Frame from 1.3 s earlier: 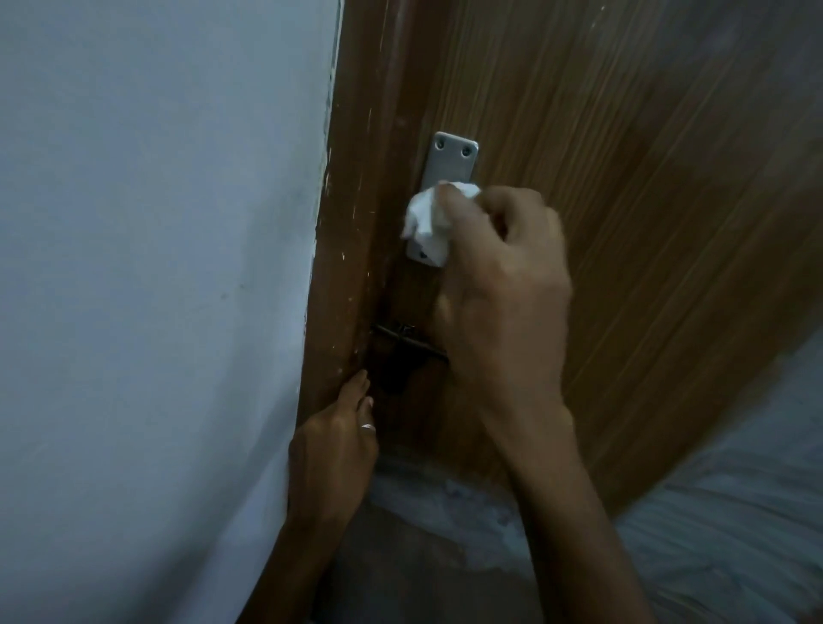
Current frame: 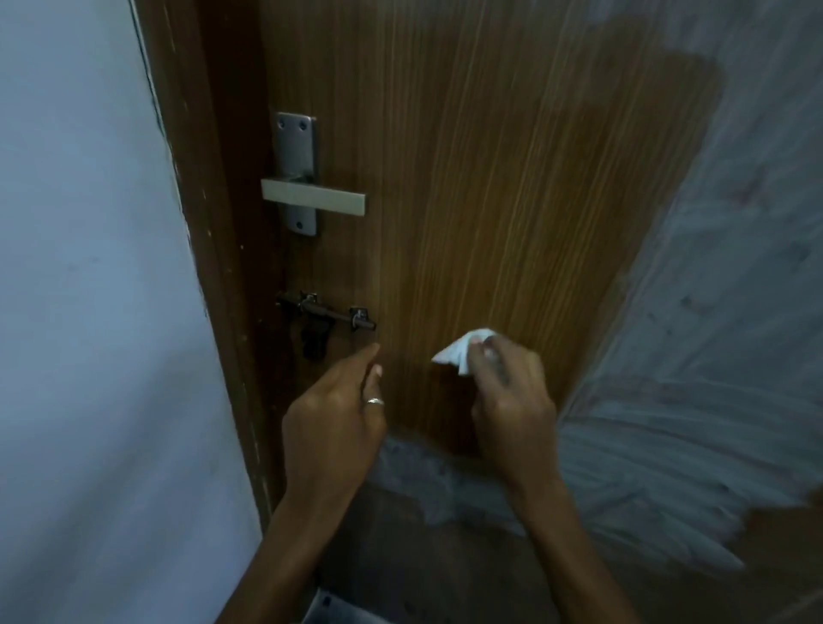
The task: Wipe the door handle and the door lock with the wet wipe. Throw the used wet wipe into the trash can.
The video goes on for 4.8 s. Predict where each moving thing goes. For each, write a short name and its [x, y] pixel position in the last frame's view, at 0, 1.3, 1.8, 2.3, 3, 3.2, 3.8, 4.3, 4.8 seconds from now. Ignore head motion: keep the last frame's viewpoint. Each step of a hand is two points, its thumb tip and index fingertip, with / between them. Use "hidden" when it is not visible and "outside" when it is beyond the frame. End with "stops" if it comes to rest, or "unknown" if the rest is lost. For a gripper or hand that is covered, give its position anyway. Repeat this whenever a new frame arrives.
crumpled white wet wipe: [464, 350] [370, 391] [370, 40] hidden hidden hidden hidden hidden hidden
left hand: [377, 380]/[372, 351] [312, 390]/[322, 366] [404, 35]/[396, 9] unknown
right hand: [495, 370]/[479, 341] [390, 402]/[384, 381] [416, 70]/[390, 29] unknown

